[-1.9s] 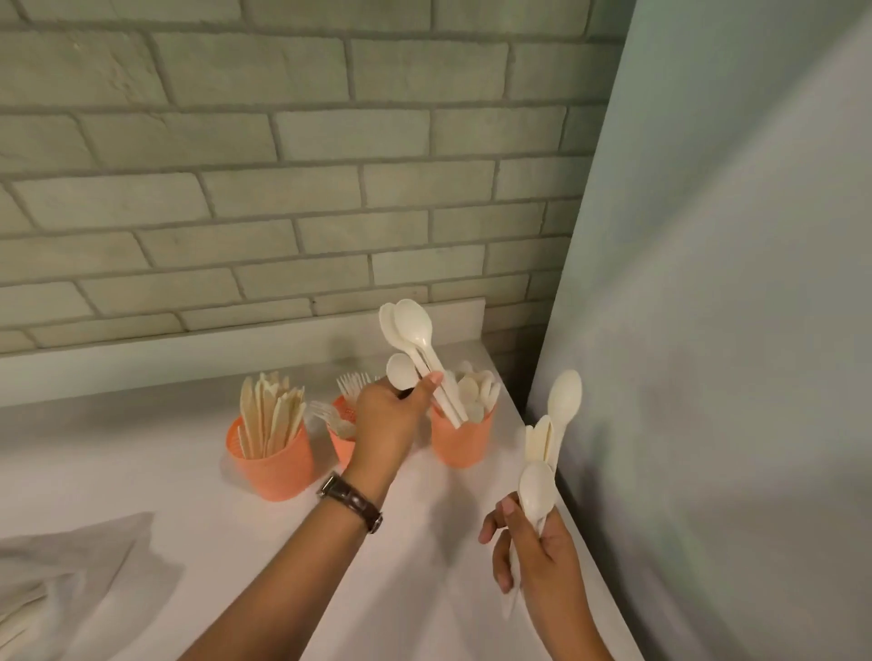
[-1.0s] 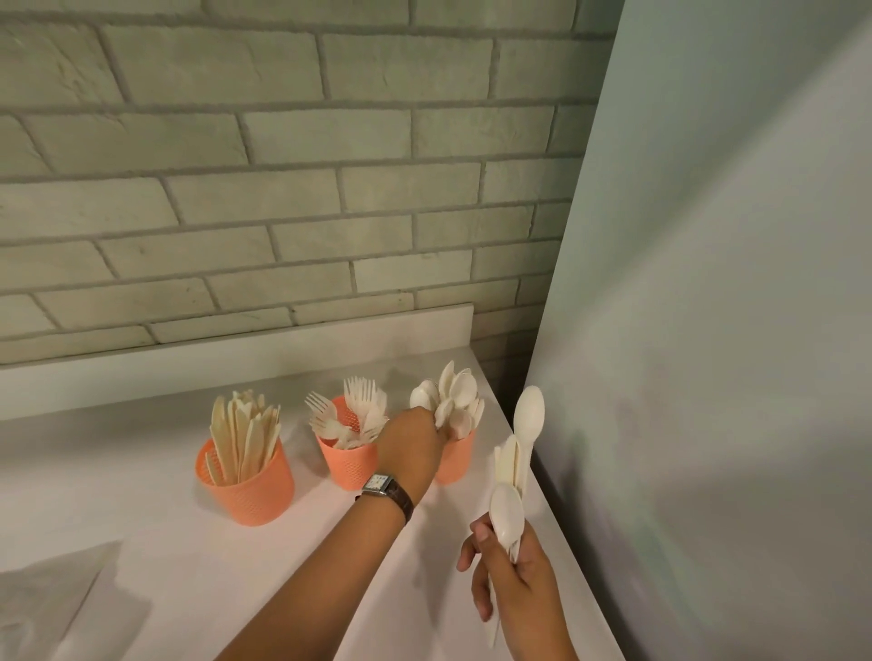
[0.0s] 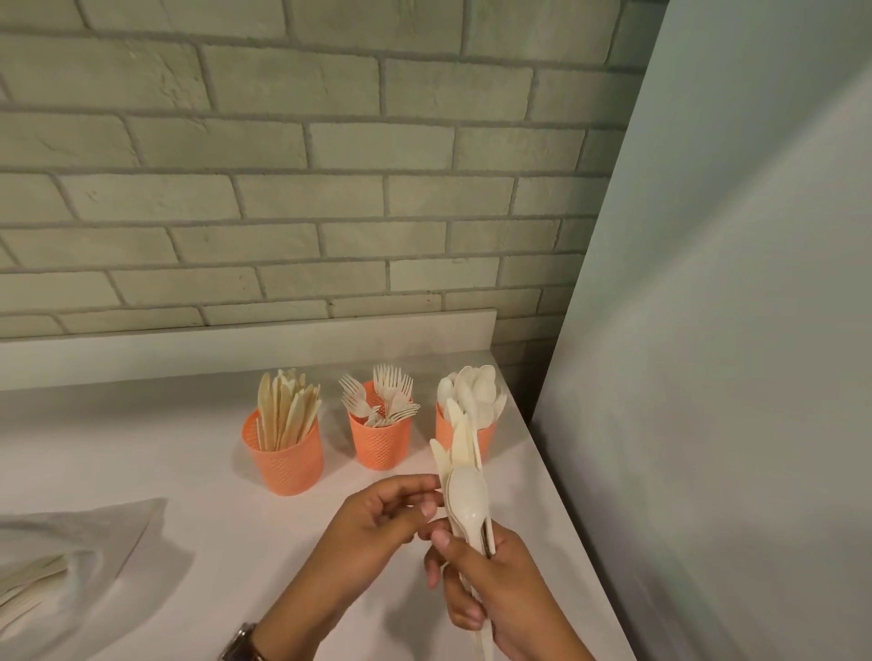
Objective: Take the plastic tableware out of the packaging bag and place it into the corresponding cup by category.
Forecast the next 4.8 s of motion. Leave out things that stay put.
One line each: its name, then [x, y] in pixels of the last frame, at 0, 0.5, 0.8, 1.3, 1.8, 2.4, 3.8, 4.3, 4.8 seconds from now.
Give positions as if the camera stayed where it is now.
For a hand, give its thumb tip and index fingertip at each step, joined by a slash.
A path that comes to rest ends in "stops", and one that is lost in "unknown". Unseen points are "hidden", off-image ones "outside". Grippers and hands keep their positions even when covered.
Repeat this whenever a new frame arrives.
white plastic spoon: [474, 436] [479, 503] [479, 503] [479, 503] [479, 503] [478, 496] [463, 415] hidden hidden
white plastic spoon: [473, 529] [421, 542] [411, 544] [426, 418] [459, 400] hidden hidden hidden hidden
bunch of cream plastic knives: [461, 488] [424, 506] [425, 517] [521, 504] [546, 508] [543, 520] [521, 509] [446, 500] [335, 412]
left hand: [439, 505]/[446, 483] [430, 547]/[399, 538] [425, 566]/[424, 556] [432, 428]/[435, 427] [465, 414]/[462, 428] [451, 491]/[475, 473] [450, 427]/[456, 424] [380, 515]/[398, 493] [166, 514]/[180, 480]
right hand: [422, 539]/[421, 549] [389, 559]/[397, 537] [378, 578]/[402, 533] [488, 520]/[497, 543] [516, 511]/[513, 530] [534, 518]/[523, 526] [512, 534]/[496, 528] [448, 523]/[425, 533] [299, 444]/[289, 430]

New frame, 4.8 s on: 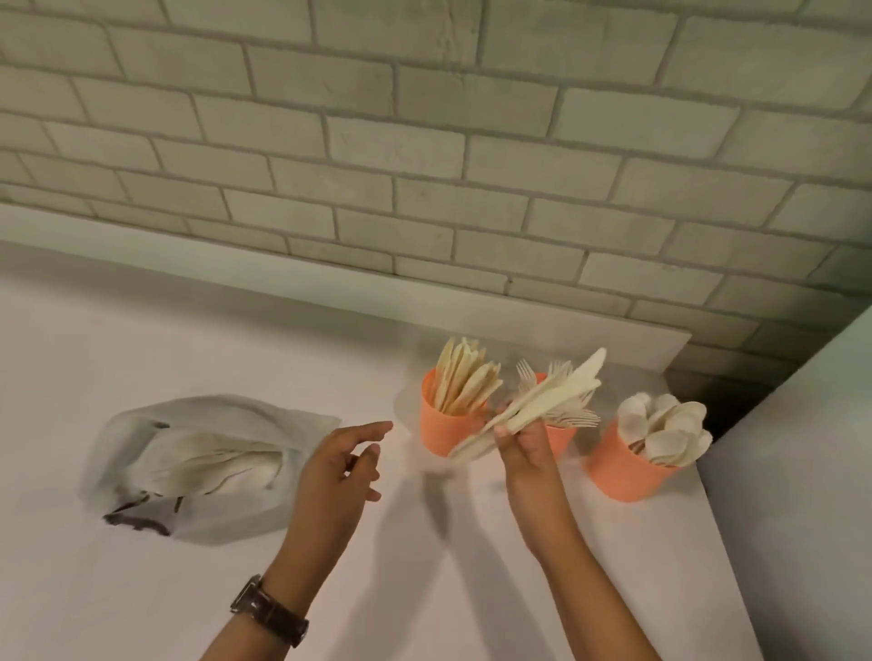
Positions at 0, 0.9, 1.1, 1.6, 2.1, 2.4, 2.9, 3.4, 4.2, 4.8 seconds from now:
translucent plastic packaging bag: [207, 466] [207, 466] [207, 466] [229, 457] [223, 442] [227, 448] [253, 441] [253, 442] [243, 450] [243, 450]
bunch of cream plastic knives: [534, 405] [449, 376] [427, 370] hidden hidden hidden hidden hidden hidden hidden
bunch of white plastic forks: [218, 467] [218, 467] [218, 467] [218, 467] [218, 467] [218, 456] [244, 436] [242, 428] [431, 493] [655, 597]
white plastic spoon: hidden hidden hidden hidden hidden hidden hidden hidden [414, 451] [604, 558]
left hand: [370, 446]/[391, 423] [242, 387]/[243, 369] [166, 394]/[173, 400] [109, 463]/[161, 406] [120, 454]/[171, 379] [126, 457]/[168, 379] [154, 448]/[173, 369] [139, 447]/[169, 368] [359, 471]/[361, 461] [598, 568]/[621, 575]
right hand: [492, 424]/[485, 407] [437, 403]/[441, 405] [414, 407]/[432, 387] [234, 463]/[231, 418] [255, 456]/[232, 437] [250, 454]/[242, 437] [230, 450]/[234, 426] [262, 454]/[275, 448] [396, 511]/[402, 495] [641, 613]/[586, 598]

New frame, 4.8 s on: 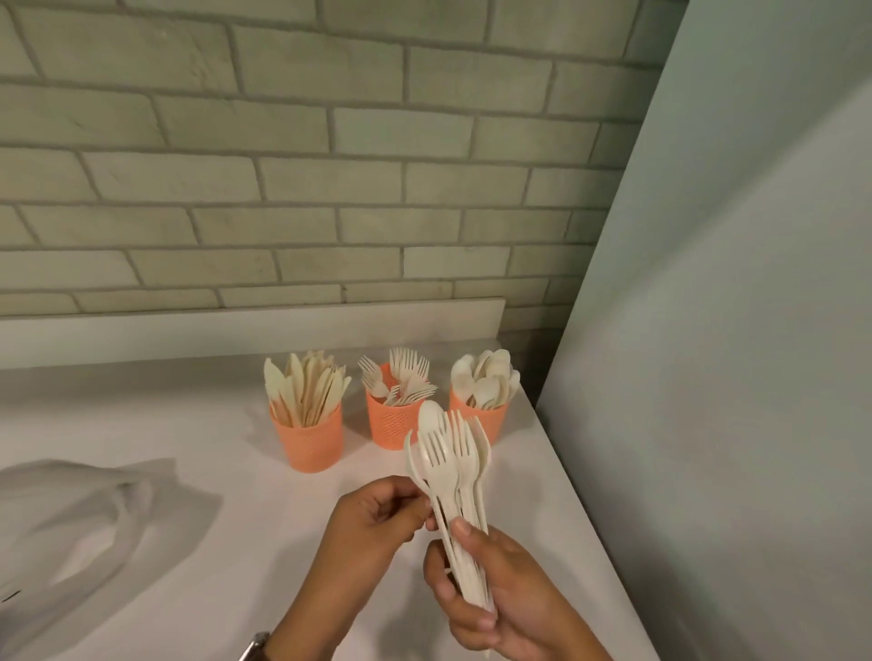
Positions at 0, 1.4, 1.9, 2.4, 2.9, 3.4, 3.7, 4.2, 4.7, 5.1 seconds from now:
bunch of white plastic forks: [459, 502] [568, 442] [564, 435] [492, 431] [460, 433] [469, 429] [461, 433] [422, 442] [420, 449] [427, 449]
white plastic spoon: [425, 491] [446, 368] [474, 391] hidden hidden hidden hidden hidden hidden hidden
cream plastic knife: hidden [537, 444] [530, 434] [458, 437] [294, 363] [291, 389] [288, 384] hidden hidden hidden
left hand: [429, 503]/[444, 500] [459, 371]/[456, 390] [473, 397]/[469, 419] [446, 455]/[446, 445] [286, 370]/[283, 367] [323, 421]/[328, 406] [443, 447]/[444, 442] [441, 448]/[457, 440] [438, 447]/[451, 455] [433, 460]/[447, 453]
right hand: [447, 518]/[417, 530] [532, 460]/[518, 463] [525, 453]/[517, 449] [461, 454]/[454, 444] [438, 463]/[427, 464] [444, 452]/[426, 461] [419, 476]/[426, 491] [399, 498]/[409, 438] [405, 495]/[400, 501] [429, 469]/[404, 474]

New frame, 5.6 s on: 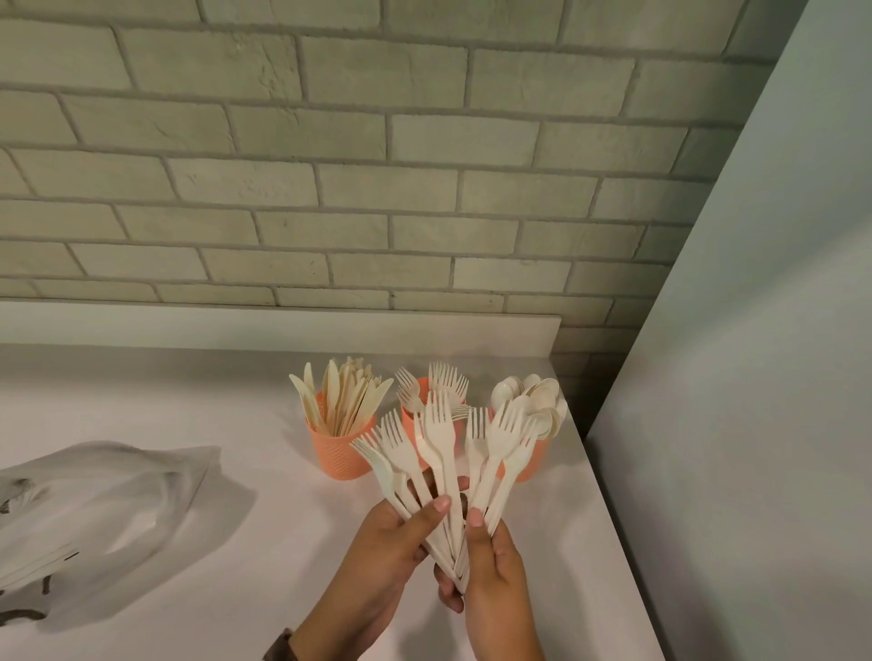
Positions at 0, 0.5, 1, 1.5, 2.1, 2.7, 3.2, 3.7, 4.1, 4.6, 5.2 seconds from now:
bunch of white plastic forks: [450, 488] [441, 502] [423, 513] [453, 454] [449, 334] [421, 377] [424, 383] hidden hidden hidden hidden
left hand: [454, 496]/[476, 477] [463, 497]/[468, 507] [464, 504]/[461, 519] [469, 467]/[476, 440] [448, 337]/[409, 298] [345, 346]/[339, 319] [426, 476]/[407, 440] [466, 437]/[430, 395] [458, 443]/[420, 403] [462, 445]/[430, 408] [401, 505]/[404, 470]
right hand: [469, 509]/[439, 496] [439, 515]/[405, 521] [411, 556]/[397, 519] [436, 509]/[424, 490] [432, 349]/[431, 343] [419, 395]/[425, 389] [448, 410]/[448, 403] [497, 475]/[491, 464] [497, 524]/[491, 514] [505, 520]/[497, 512] [389, 533]/[372, 535]

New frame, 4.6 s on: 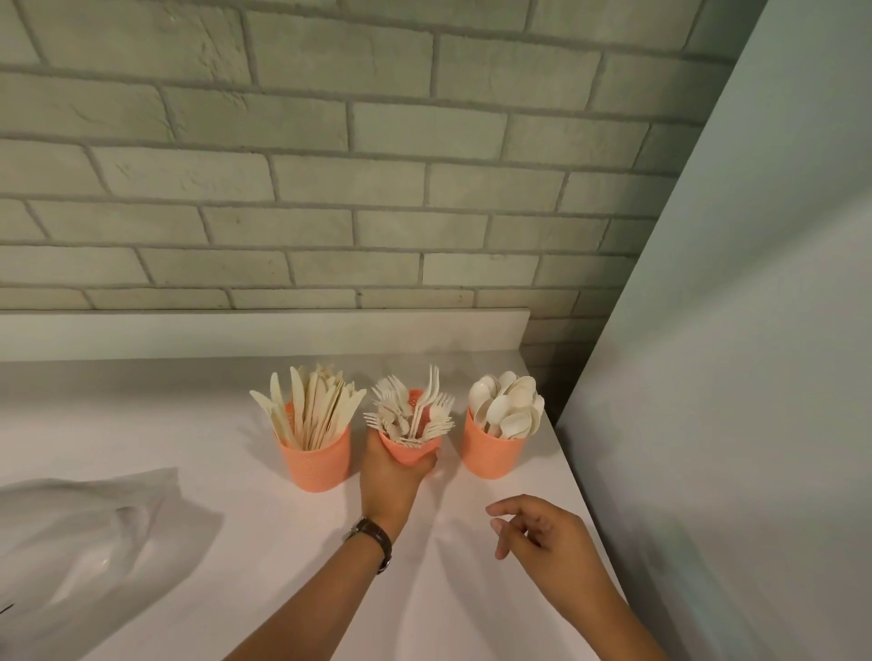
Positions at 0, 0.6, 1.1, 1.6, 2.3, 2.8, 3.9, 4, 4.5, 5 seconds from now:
translucent plastic packaging bag: [71, 559] [71, 559] [18, 578] [23, 586] [74, 552] [67, 551] stops
small stack of white plastic spoons: hidden hidden outside [62, 591] [199, 512] [488, 475] [531, 417] [526, 416] [511, 422] [504, 419]
left hand: [442, 449]/[407, 413] [385, 521]/[385, 482] outside outside [7, 548]/outside [275, 520]/[276, 478] [324, 516]/[332, 482] [320, 515]/[327, 483] [338, 516]/[347, 489] [306, 524]/[319, 500]
right hand: [492, 525]/[484, 518] [375, 552]/[358, 559] [67, 588]/[28, 594] [80, 566]/[85, 566] [218, 506]/[226, 519] [491, 473]/[475, 487] [508, 425]/[515, 410] [511, 420]/[516, 407] [502, 432]/[500, 450] [499, 426]/[518, 397]

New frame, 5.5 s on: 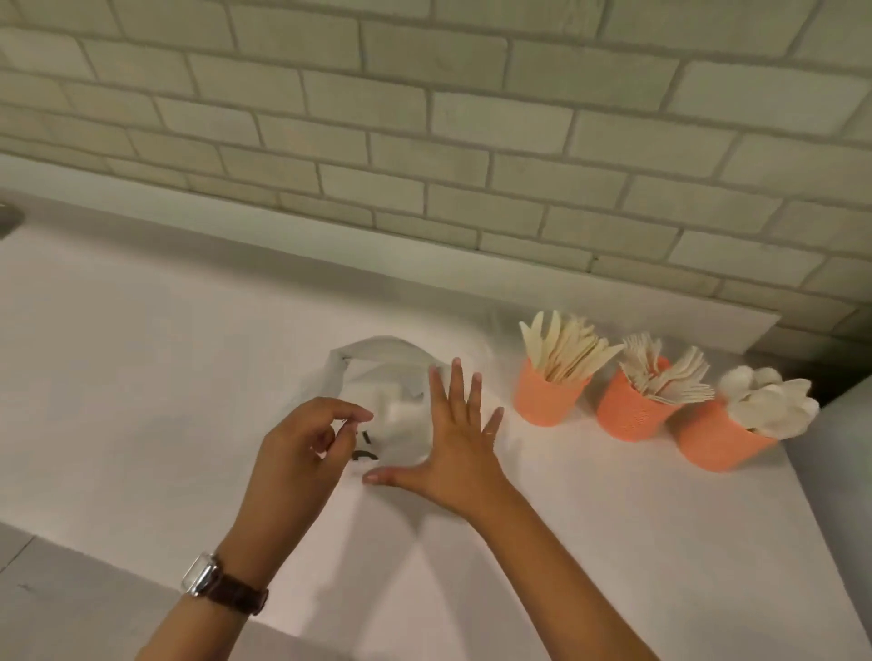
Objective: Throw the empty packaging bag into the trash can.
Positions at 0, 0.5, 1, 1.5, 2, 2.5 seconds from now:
translucent plastic packaging bag: [386, 402] [315, 402] [356, 507] outside outside outside
left hand: [352, 428]/[373, 423] [160, 443]/[172, 438] [237, 528]/[250, 527] outside outside outside
right hand: [367, 474]/[438, 362] [286, 450]/[307, 383] [352, 530]/[367, 496] outside outside outside

